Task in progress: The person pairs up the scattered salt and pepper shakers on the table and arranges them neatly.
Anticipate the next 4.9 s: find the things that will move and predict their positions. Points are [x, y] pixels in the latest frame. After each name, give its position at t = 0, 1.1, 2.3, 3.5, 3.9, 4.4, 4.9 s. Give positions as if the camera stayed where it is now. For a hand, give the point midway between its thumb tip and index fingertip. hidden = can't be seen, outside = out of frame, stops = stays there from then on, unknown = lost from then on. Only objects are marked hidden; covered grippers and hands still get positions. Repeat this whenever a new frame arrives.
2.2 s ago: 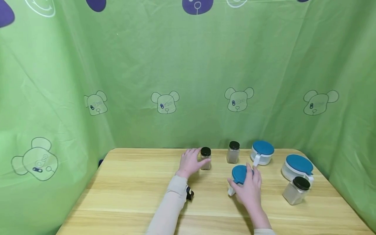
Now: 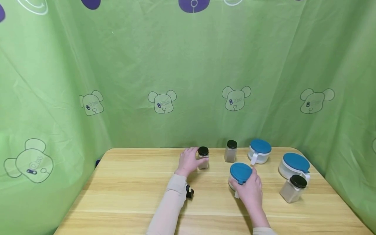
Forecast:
small glass shaker with black lid: [203, 157] [204, 160] [204, 162] [197, 165] [190, 167] [183, 170] [176, 174]
white seasoning pot with blue lid: [240, 176] [241, 176] [241, 175] [236, 175] [233, 175] [228, 175] [222, 176]
left hand: [212, 153] [213, 154] [214, 157] [207, 161] [201, 163] [193, 167] [187, 170]

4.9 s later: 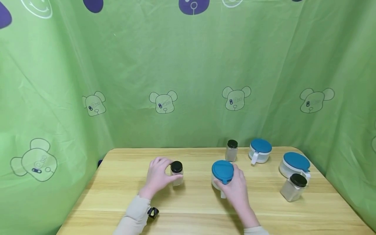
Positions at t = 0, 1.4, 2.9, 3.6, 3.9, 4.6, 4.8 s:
small glass shaker with black lid: [177, 173] [160, 174] [144, 171] [135, 172] [132, 172] [129, 173] [129, 172]
white seasoning pot with blue lid: [223, 175] [203, 176] [179, 173] [167, 173] [162, 173] [155, 172] [153, 173]
left hand: [188, 169] [171, 170] [154, 166] [144, 166] [141, 166] [138, 167] [137, 167]
right hand: [233, 170] [212, 171] [189, 168] [177, 168] [173, 168] [166, 167] [164, 168]

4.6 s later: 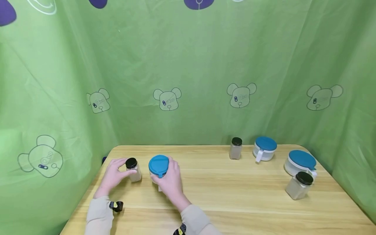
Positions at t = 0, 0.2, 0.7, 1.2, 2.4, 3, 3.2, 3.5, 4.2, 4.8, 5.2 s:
white seasoning pot with blue lid: [159, 169] [158, 170] [155, 171] [156, 172] [152, 173] stops
right hand: [170, 165] [169, 166] [166, 167] [166, 168] [163, 170] [162, 170] [162, 170] [162, 170] [159, 168] [160, 166] [165, 167]

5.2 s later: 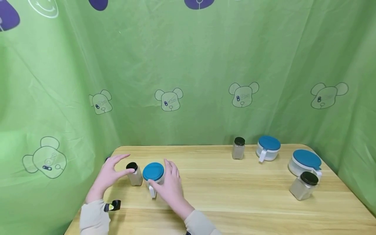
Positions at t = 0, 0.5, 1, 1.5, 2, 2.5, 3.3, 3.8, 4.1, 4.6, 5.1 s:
left hand: [141, 161] [149, 162] [160, 164] [170, 167] [182, 173] [192, 180] [212, 185] [225, 181] [235, 179] [250, 175] [262, 172]
right hand: [167, 167] [176, 170] [185, 176] [198, 180] [216, 181] [231, 185] [254, 180] [269, 170] [279, 164] [296, 155] [314, 152]

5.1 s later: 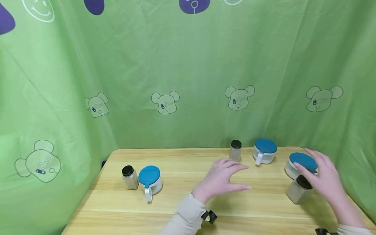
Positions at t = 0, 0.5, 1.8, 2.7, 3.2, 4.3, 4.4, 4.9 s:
square glass shaker with black lid: [300, 189] [300, 189] [300, 189] [306, 186] stops
left hand: [257, 175] [273, 178] [307, 183] [316, 182] [315, 182] [312, 188] stops
right hand: [309, 155] [318, 158] [317, 162] stops

